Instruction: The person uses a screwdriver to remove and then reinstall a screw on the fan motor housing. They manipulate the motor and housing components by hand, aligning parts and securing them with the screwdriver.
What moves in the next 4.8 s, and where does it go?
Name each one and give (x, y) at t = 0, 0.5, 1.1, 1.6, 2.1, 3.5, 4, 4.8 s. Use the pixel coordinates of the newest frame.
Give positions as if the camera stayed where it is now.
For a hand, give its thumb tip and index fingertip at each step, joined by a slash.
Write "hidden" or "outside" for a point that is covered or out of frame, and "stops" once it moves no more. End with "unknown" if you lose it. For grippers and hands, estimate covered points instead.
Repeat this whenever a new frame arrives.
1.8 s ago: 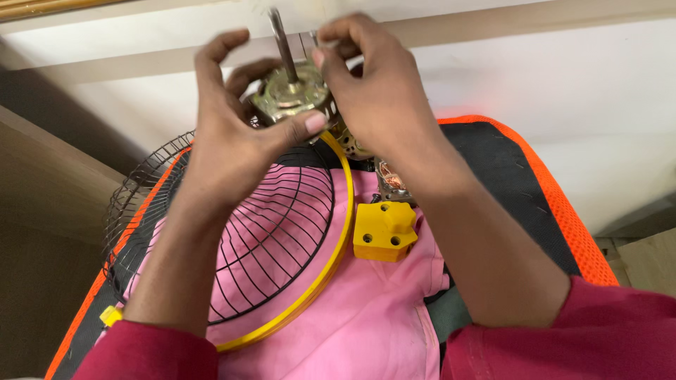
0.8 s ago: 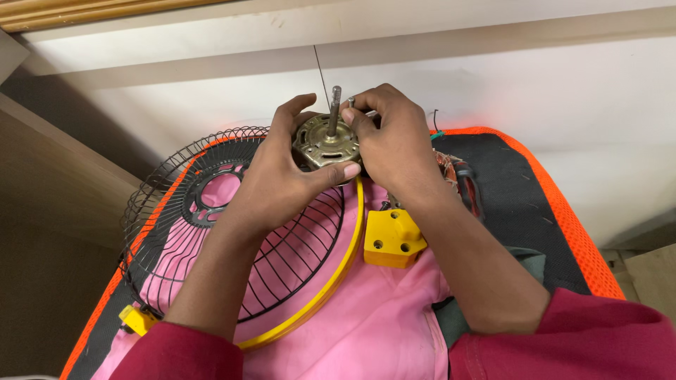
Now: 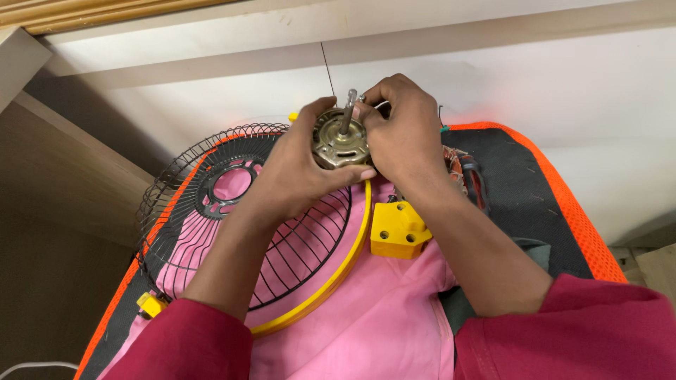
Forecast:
left hand: (371, 179)/(329, 100) (368, 168)/(322, 107) (367, 168)/(322, 104) (366, 164)/(327, 109) (367, 165)/(328, 111) (366, 168)/(333, 114) stops
right hand: (358, 107)/(367, 107) (358, 108)/(366, 112) (357, 105)/(362, 105) (361, 109)/(367, 110) (359, 110)/(367, 112) (365, 122)/(371, 126) (360, 116)/(365, 115) (365, 122)/(368, 123)

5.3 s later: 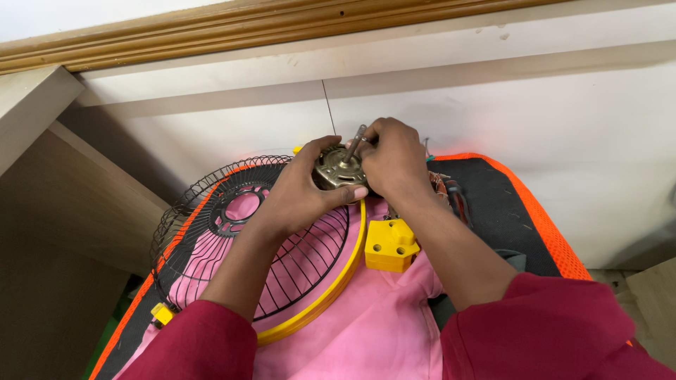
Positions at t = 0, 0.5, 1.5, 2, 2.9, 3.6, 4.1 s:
small silver screw: hidden (350, 135) (362, 157) (359, 155) (357, 156) (361, 157) (364, 156)
left hand: (364, 196)/(333, 138) (369, 201)/(337, 138) (360, 195)/(347, 148) stops
right hand: (360, 144)/(366, 143) (347, 140)/(355, 140) (354, 164)/(361, 152) (359, 160)/(364, 151) (356, 160)/(358, 152) (349, 166)/(363, 158) (352, 175)/(359, 156)

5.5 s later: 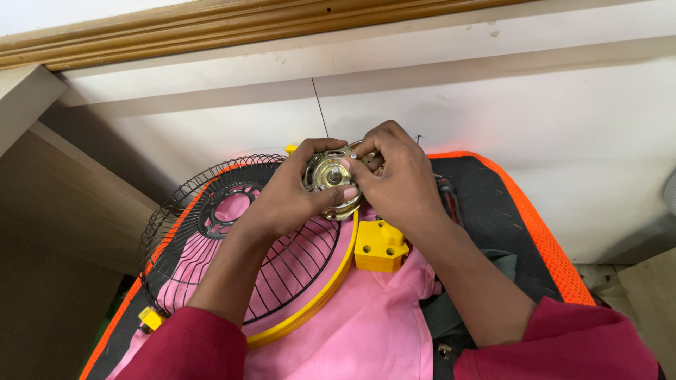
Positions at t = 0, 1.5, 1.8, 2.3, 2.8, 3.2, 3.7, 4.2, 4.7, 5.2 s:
right hand: (346, 163)/(360, 158) (348, 167)/(357, 155) (345, 169)/(356, 157) (347, 159)/(356, 154) (343, 168)/(361, 160) (344, 168)/(357, 154) (345, 162)/(351, 152) (343, 169)/(352, 154) (344, 162)/(355, 154) (343, 165)/(348, 153)

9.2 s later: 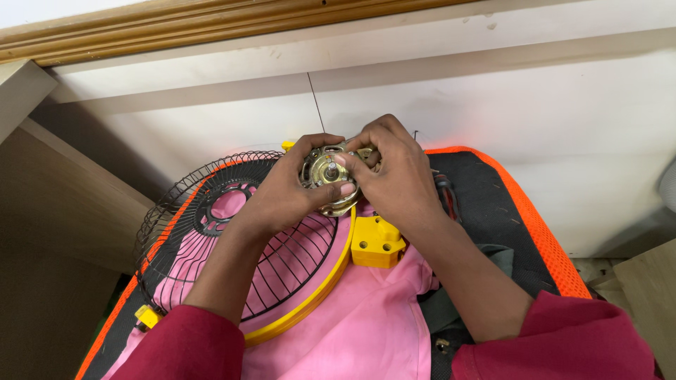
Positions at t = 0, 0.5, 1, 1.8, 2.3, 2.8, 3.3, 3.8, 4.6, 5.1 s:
red and black screwdriver: (448, 201) (448, 201) (448, 201) (463, 231) (427, 120) (407, 91) (400, 74) (373, 67) (357, 58) (352, 58)
left hand: (352, 192)/(338, 146) (351, 191)/(338, 145) (350, 184)/(338, 145) (351, 180)/(339, 139) (350, 177)/(345, 134) (355, 179)/(353, 153) (358, 159)/(348, 146) stops
right hand: (341, 160)/(356, 152) (342, 157)/(352, 151) (446, 115)/(449, 117) (440, 197)/(459, 186) (436, 81)/(422, 76) (416, 64)/outside (403, 49)/outside (368, 58)/outside (340, 62)/outside (347, 78)/outside

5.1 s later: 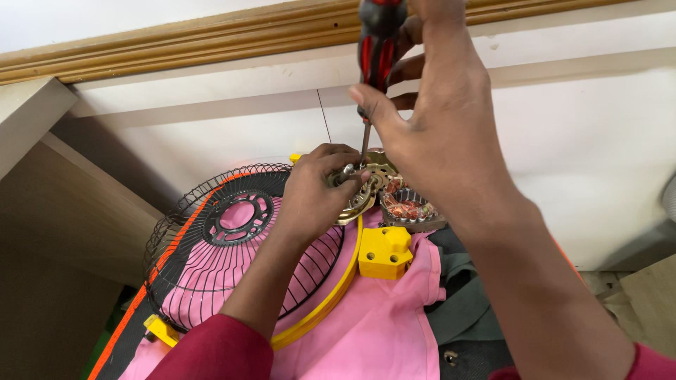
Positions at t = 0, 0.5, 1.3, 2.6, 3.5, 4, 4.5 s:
right hand: (360, 96)/(392, 4) (377, 90)/(418, 7) (374, 78)/outside (378, 86)/(418, 9) (368, 87)/(405, 1) (369, 92)/outside (379, 94)/outside

